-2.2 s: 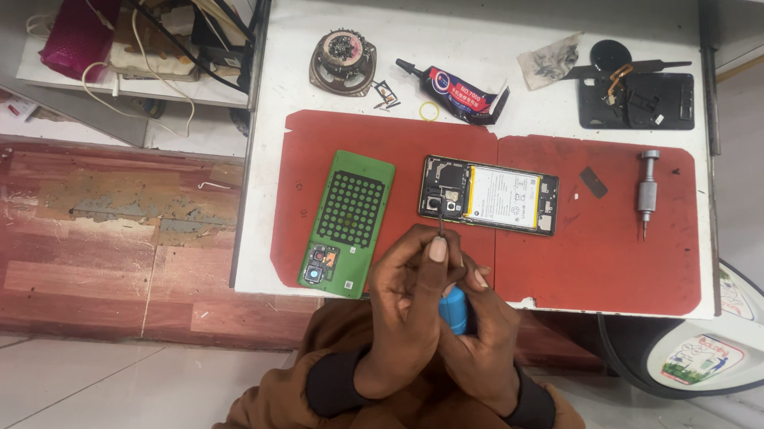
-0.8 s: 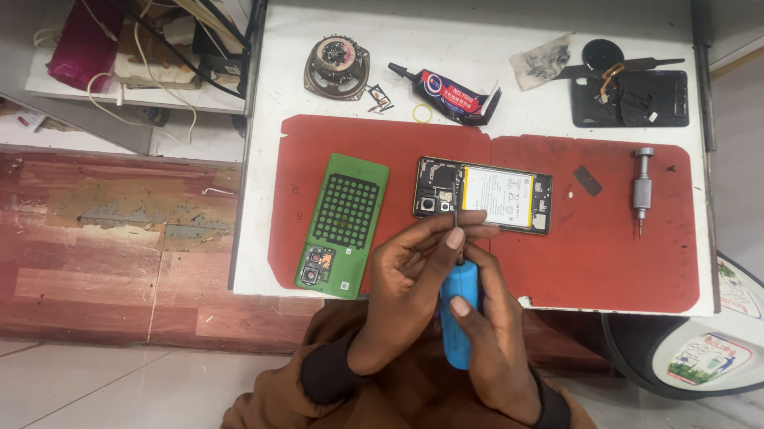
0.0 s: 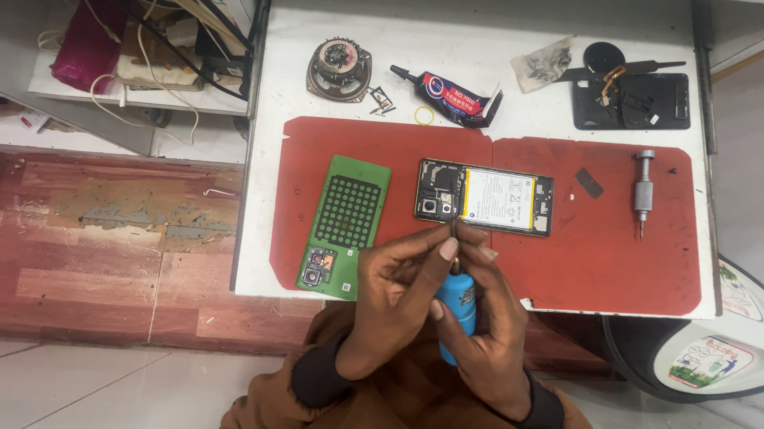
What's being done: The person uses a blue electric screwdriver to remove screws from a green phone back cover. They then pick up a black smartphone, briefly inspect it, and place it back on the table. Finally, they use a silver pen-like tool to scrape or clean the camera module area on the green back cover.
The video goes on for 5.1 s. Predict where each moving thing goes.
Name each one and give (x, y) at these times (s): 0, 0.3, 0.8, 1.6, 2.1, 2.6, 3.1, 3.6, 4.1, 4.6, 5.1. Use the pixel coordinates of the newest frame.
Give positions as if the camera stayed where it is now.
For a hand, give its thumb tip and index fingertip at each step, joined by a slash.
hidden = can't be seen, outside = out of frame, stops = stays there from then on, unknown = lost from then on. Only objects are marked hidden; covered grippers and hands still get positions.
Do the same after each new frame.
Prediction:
blue electric rotary tool: (456, 312) (461, 310) (461, 305) (466, 300) (460, 296) (458, 304) (457, 307) (458, 327) (452, 331) (497, 317) (520, 296)
left hand: (451, 247)/(475, 232) (452, 253)/(477, 247) (459, 235)/(479, 216) (451, 233)/(470, 199) (442, 231)/(470, 233) (435, 230)/(469, 233) (432, 228)/(463, 236) (432, 224)/(460, 227) (418, 218)/(446, 225) (431, 231)/(438, 227) (474, 279)/(484, 246)
right hand: (435, 302)/(458, 253) (433, 295)/(467, 256) (440, 291)/(463, 244) (435, 285)/(467, 252) (431, 283)/(460, 246) (428, 293)/(453, 262) (435, 302)/(457, 260) (464, 307)/(450, 280) (435, 318)/(432, 291) (484, 301)/(493, 259) (494, 264)/(530, 244)

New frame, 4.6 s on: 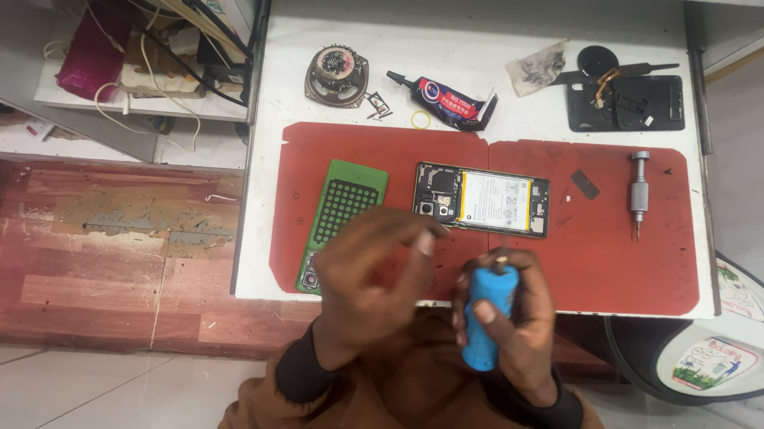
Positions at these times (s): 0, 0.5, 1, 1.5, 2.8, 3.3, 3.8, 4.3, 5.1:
blue electric rotary tool: (488, 316) (510, 295) (760, 350) (657, 234) (616, 219) stops
smartphone with exposed battery: (481, 200) (481, 200) (481, 200) (481, 200) (509, 220) (526, 232) (539, 255) (497, 243) (497, 251)
left hand: (423, 233)/(430, 229) (468, 280)/(476, 248) (359, 238)/(375, 230) (404, 217)/(383, 207) (436, 262)/(459, 150) (464, 273)/(467, 247) (529, 304)/(494, 216) (438, 214)/(428, 146) (447, 234)/(448, 170)
right hand: (478, 302)/(487, 261) (487, 266)/(522, 246) (763, 270)/outside (638, 205)/(707, 143) (518, 257)/(538, 168) (506, 295)/(605, 182) (575, 351)/(511, 237) (564, 231)/(454, 227) (565, 231)/(443, 219)

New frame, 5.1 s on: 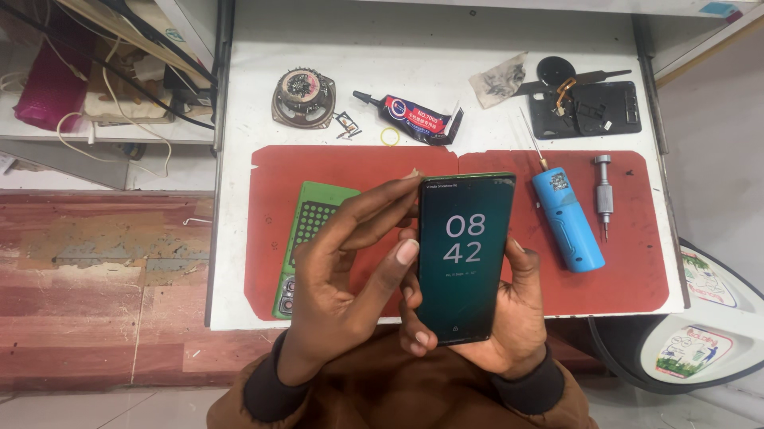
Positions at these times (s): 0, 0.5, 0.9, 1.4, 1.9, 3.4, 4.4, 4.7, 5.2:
smartphone with exposed battery: (462, 259) (454, 258) (454, 260) (456, 262) (483, 208) (491, 198) (444, 209) (444, 219) (454, 236)
left hand: (408, 246)/(405, 183) (411, 245)/(401, 178) (406, 245)/(399, 181) (404, 245)/(401, 187) (396, 241)/(410, 204) (394, 248)/(404, 224) (397, 289)/(389, 205) (396, 311)/(387, 211) (385, 274)/(389, 229)
right hand: (523, 235)/(408, 231) (512, 235)/(420, 240) (513, 239)/(418, 244) (510, 242)/(411, 230) (531, 201)/(449, 174) (552, 203)/(448, 171) (471, 249)/(502, 164) (497, 251)/(509, 172) (480, 288)/(507, 193)

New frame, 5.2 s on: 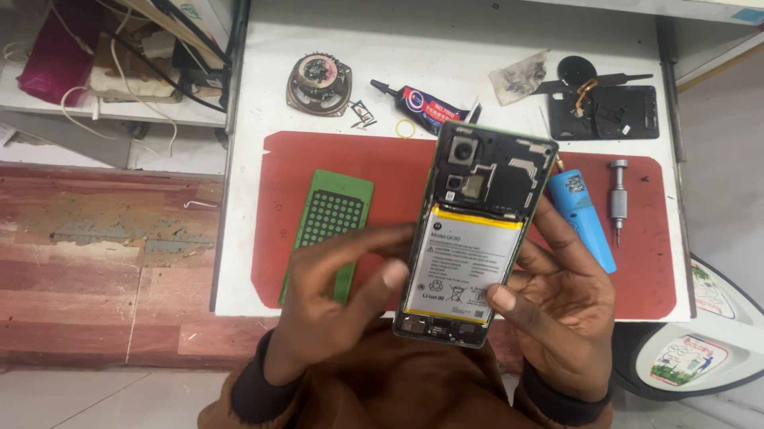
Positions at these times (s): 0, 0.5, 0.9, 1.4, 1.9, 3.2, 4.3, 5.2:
smartphone with exposed battery: (474, 234) (438, 258) (433, 260) (425, 263) (458, 212) (445, 224) stops
green phone back cover: (326, 240) (326, 240) (326, 240) (326, 240) (329, 243) (362, 372) (350, 191) (370, 242)
black and red glue tube: (434, 110) (434, 110) (434, 110) (434, 110) (434, 110) (434, 110) (510, 159) (421, 225)
small black glue cap: (380, 86) (380, 86) (380, 86) (380, 86) (380, 86) (380, 86) (439, 132) (419, 145)
left hand: (403, 269)/(408, 223) (403, 204)/(405, 180) (401, 207)/(401, 189) (399, 198)/(394, 191) (357, 258)/(298, 204) (339, 412)/(278, 261) (363, 177)/(341, 135) (418, 285)/(408, 256)
right hand: (498, 288)/(530, 193) (479, 293)/(487, 209) (473, 290)/(481, 209) (464, 290)/(469, 210) (490, 226)/(492, 170) (479, 232)/(485, 189) (574, 151)/(579, 124) (442, 267)/(424, 249)

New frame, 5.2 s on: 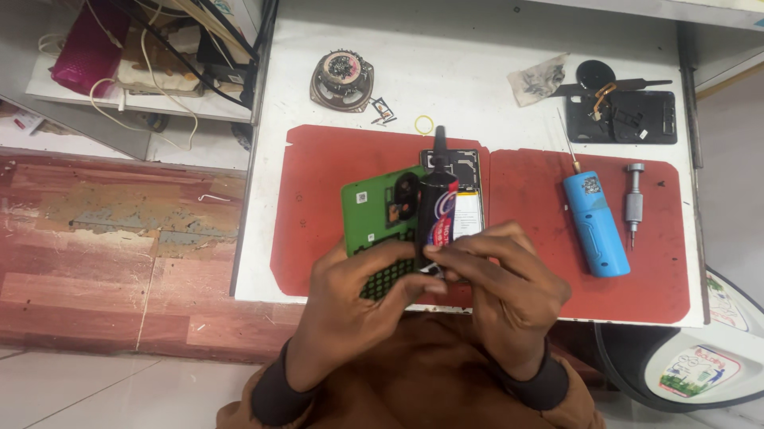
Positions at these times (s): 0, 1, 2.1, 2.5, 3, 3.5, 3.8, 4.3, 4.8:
green phone back cover: (384, 235) (370, 240) (335, 190) (335, 193) (433, 243) (429, 256) stops
black and red glue tube: (437, 217) (464, 261) (658, 221) (589, 217) (539, 228) (473, 235) (468, 239) (469, 242) (477, 242)
small black glue cap: (441, 137) (464, 285) (378, 211) (377, 145) stops
left hand: (431, 277)/(422, 249) (442, 271)/(424, 220) (374, 205)/(365, 208) (346, 181)/(301, 98) (362, 198)/(418, 136) (380, 226)/(442, 170) (381, 225)/(444, 173) (382, 229)/(449, 177) (385, 232)/(448, 180)
right hand: (455, 261)/(438, 242) (488, 250)/(474, 234) (684, 232)/(656, 238) (614, 224)/(593, 202) (554, 232)/(541, 207) (466, 228)/(475, 208) (468, 229)/(470, 211) (460, 233)/(471, 216) (477, 232)/(481, 214)

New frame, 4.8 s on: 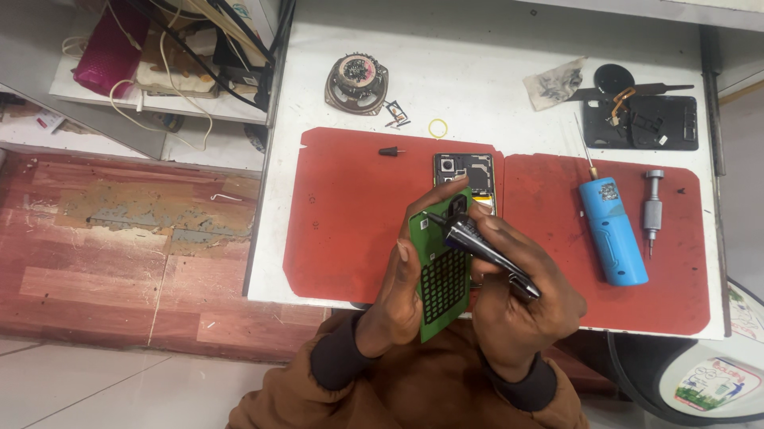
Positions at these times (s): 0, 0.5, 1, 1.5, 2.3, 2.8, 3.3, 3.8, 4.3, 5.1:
black and red glue tube: (488, 250) (484, 253) (491, 250) (495, 250) (548, 252) (519, 250) (496, 253) (497, 247) (490, 253) (488, 254)
left hand: (396, 239)/(459, 187) (398, 243)/(458, 184) (395, 246)/(459, 180) (393, 249)/(458, 180) (396, 251)/(460, 179) (396, 246)/(461, 179) (398, 252)/(463, 184) stops
right hand: (488, 240)/(493, 222) (488, 244)/(491, 223) (493, 237)/(498, 219) (496, 239)/(501, 219) (554, 251)/(540, 246) (520, 240)/(518, 222) (501, 233)/(496, 214) (504, 231)/(498, 212) (492, 232)/(492, 214) (495, 235)/(490, 216)

